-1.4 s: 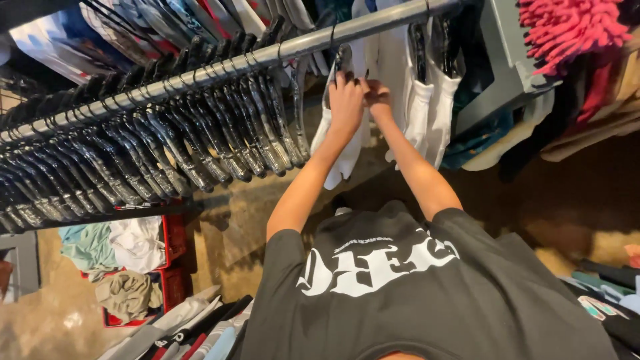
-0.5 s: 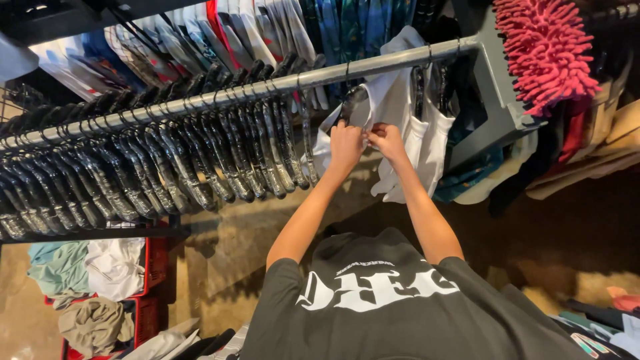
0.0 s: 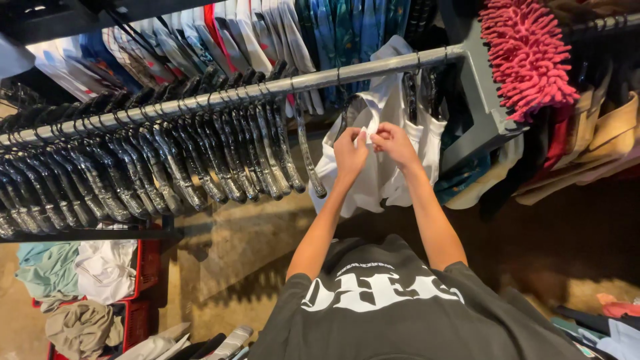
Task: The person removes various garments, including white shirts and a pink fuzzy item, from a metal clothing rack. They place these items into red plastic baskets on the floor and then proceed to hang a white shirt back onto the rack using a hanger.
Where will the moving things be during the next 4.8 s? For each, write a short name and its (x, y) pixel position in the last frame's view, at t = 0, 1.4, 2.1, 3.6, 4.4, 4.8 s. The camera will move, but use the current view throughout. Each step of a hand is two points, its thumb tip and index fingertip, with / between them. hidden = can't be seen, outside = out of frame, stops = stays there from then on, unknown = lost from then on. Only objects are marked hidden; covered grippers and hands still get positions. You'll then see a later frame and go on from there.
white shirt: (362, 155) (384, 152) (353, 158) outside (93, 338) (93, 338)
left hand: (362, 132)/(361, 131) (379, 196)/(384, 177) (383, 208)/(381, 203) outside (81, 353)/outside (95, 319)/(73, 311)
right hand: (371, 136)/(371, 135) (402, 166)/(387, 163) (385, 175)/(373, 179) outside outside/(53, 349) (91, 315)/(87, 304)

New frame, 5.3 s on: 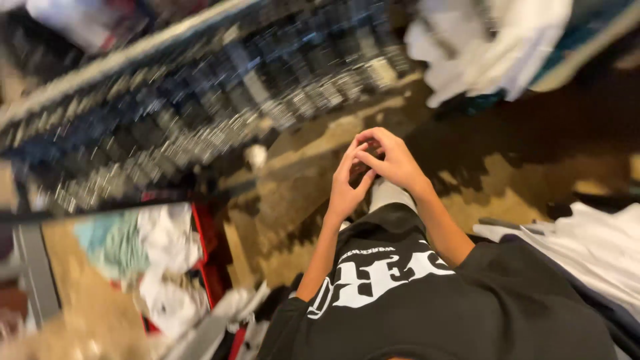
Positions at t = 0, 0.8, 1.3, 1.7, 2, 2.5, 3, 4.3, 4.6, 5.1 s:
white shirt: (465, 50) (494, 20) (471, 27) (469, 34) (492, 36) (475, 40) (444, 45) (373, 189) (322, 220) (224, 260)
left hand: (374, 171)/(359, 137) outside outside (501, 10)/outside outside outside (465, 16)/(464, 0) (383, 208)/(370, 196) (320, 252)/(305, 247) (218, 297)/(204, 312)
right hand: (359, 154)/(360, 138) outside (470, 7)/(471, 1) (505, 10)/outside (527, 9)/outside outside (507, 37)/(507, 28) (403, 189)/(368, 174) (333, 239)/(319, 239) (207, 301)/(193, 301)

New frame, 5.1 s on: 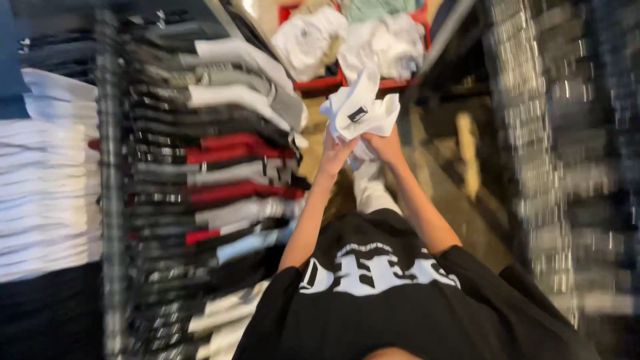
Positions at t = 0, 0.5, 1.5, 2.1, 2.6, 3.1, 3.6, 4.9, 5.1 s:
white shirt: (360, 112) outside (322, 27) stops
left hand: (358, 139)/(341, 118) outside (453, 187)/(470, 160) outside outside outside outside outside outside
right hand: (362, 133)/(364, 116) outside (464, 171)/(468, 161) outside outside outside outside outside outside

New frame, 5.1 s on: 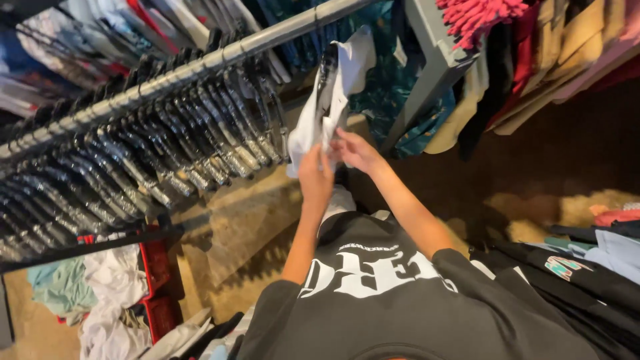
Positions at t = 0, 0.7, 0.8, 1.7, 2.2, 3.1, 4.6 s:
white shirt: (328, 105) (346, 106) (349, 113) (299, 227) (228, 252) outside (114, 327)
black plastic-wrapped hanger: (327, 78) (327, 78) (327, 78) hidden hidden hidden (353, 54)
left hand: (325, 156)/(322, 147) (326, 147)/(329, 139) (333, 155)/(338, 146) (279, 254)/(278, 242) (196, 302)/(182, 297) outside (327, 107)/(319, 88)
right hand: (341, 130)/(327, 137) (347, 127)/(347, 119) (353, 131)/(354, 121) (281, 262)/(248, 223) (175, 307)/(160, 304) outside (355, 58)/(370, 38)

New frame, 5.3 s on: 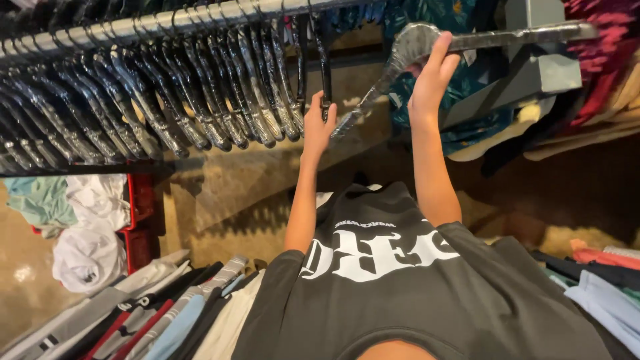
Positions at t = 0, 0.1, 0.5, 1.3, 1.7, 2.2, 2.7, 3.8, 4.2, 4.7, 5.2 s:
black plastic-wrapped hanger: (323, 60) (326, 60) (324, 63) (325, 53) (306, 62) hidden hidden hidden hidden hidden hidden
black plastic-wrapped hanger: (420, 42) (420, 45) (409, 47) (362, 58) (332, 47) hidden hidden hidden hidden hidden hidden
bunch of black hangers: hidden hidden hidden hidden hidden (311, 75) (293, 96) (308, 84) (317, 79) (313, 81) (319, 81)
left hand: (333, 104)/(322, 90) (336, 105)/(327, 92) (331, 115)/(323, 95) (332, 107)/(320, 82) (297, 101)/(277, 83) (239, 128)/(232, 115) (255, 150)/(242, 134) (294, 129)/(299, 123) (289, 134)/(294, 131) (284, 134)/(289, 132) (295, 138)/(305, 139)
right hand: (448, 42)/(436, 48) (446, 42)/(431, 51) (438, 43)/(416, 45) (380, 64)/(367, 44) (331, 40)/(342, 8) (294, 87)/(306, 67) (276, 119)/(280, 103) (299, 106)/(297, 100) (310, 109)/(310, 102) (306, 114)/(302, 107) (309, 115)/(307, 110)

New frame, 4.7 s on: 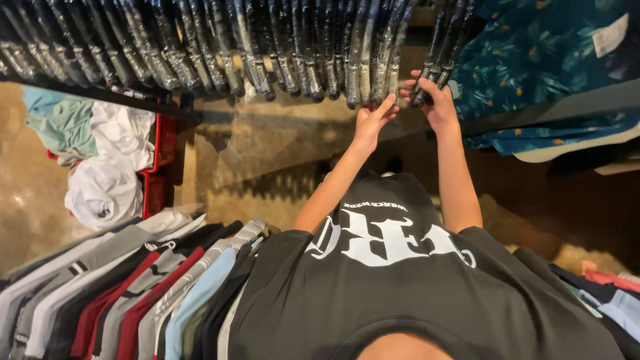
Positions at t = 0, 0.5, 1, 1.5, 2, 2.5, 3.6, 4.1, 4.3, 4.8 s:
bunch of black hangers: (443, 45) (451, 46) (493, 52) (534, 44) (524, 40) (519, 38) outside (527, 4) (518, 13) (502, 16)
left hand: (390, 98)/(391, 96) (403, 104)/(407, 107) (489, 95)/(483, 95) (434, 86)/(422, 70) (480, 30)/outside (478, 34)/(501, 1) (414, 29)/(414, 12) (408, 1)/outside (397, 86)/(399, 85) (477, 21)/(467, 2)
right hand: (424, 80)/(415, 72) (429, 81)/(423, 76) (481, 89)/(480, 87) (534, 100)/(521, 99) (533, 101)/(516, 100) (582, 93)/(551, 74) outside outside outside (521, 1)/outside

